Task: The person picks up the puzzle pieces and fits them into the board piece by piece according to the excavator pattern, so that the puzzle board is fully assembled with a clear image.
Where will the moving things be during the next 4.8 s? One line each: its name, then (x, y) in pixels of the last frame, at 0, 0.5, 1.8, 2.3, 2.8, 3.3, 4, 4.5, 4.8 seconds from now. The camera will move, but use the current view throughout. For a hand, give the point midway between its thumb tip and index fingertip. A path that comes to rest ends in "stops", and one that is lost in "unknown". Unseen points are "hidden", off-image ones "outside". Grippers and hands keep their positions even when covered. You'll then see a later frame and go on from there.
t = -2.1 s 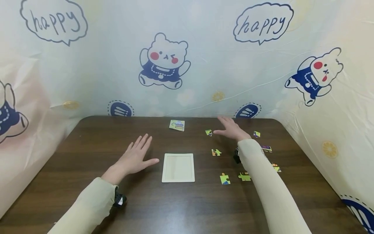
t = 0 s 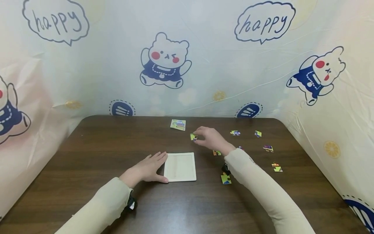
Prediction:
green corner puzzle piece with dark spot: (193, 137) (175, 157) (171, 159) stops
right hand: (189, 138) (170, 157) (165, 163) (167, 159) (191, 134) (222, 122) (231, 134) (230, 138) (230, 138)

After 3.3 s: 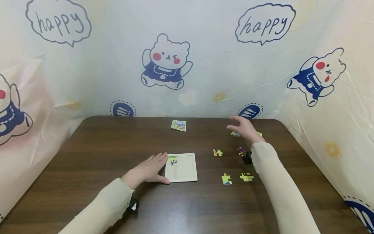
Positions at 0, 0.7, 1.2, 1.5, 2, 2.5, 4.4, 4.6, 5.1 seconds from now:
green and blue cab puzzle piece: (235, 134) (236, 134) (234, 135) (234, 136) (234, 136) (227, 131) (182, 159) stops
right hand: (223, 123) (232, 135) (231, 138) (231, 139) (231, 138) (223, 133) (175, 162) (175, 162) (178, 157)

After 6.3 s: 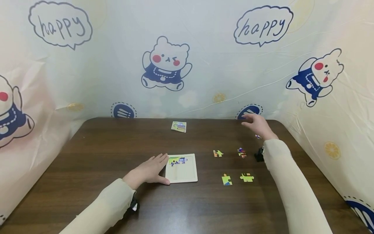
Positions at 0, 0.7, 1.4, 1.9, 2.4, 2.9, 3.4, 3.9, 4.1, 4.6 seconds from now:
green corner puzzle piece with purple edge: (258, 136) (258, 135) (257, 137) (256, 139) (251, 136) (226, 131) (201, 142) (189, 158) stops
right hand: (238, 120) (253, 134) (252, 142) (251, 142) (246, 137) (220, 133) (195, 145) (183, 159) (182, 162) (182, 163)

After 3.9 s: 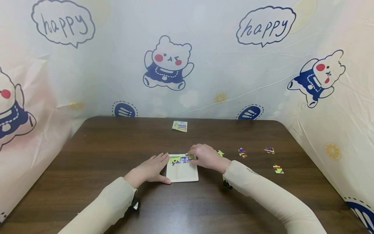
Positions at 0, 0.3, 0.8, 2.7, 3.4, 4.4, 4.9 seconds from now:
green and orange puzzle piece: (220, 153) (220, 153) (220, 153) (218, 153) (219, 154) (194, 157) (176, 167)
right hand: (184, 159) (183, 161) (183, 163) (213, 153) (215, 155) (191, 159) (174, 168)

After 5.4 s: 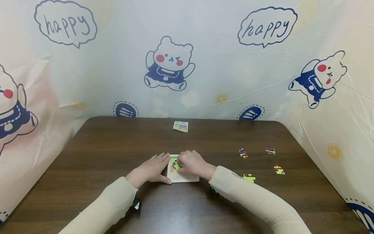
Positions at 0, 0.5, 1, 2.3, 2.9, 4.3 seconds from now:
right hand: (174, 169) (170, 170) (170, 171) (174, 164) (209, 146) (241, 156)

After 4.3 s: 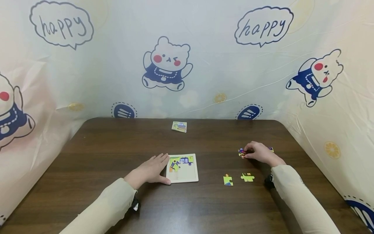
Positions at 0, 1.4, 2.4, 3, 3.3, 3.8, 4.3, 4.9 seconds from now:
purple and orange puzzle piece: (242, 153) (197, 160) (183, 168) stops
right hand: (240, 155) (195, 160) (179, 168) (177, 170) (178, 169) (197, 158) (233, 144) (262, 145)

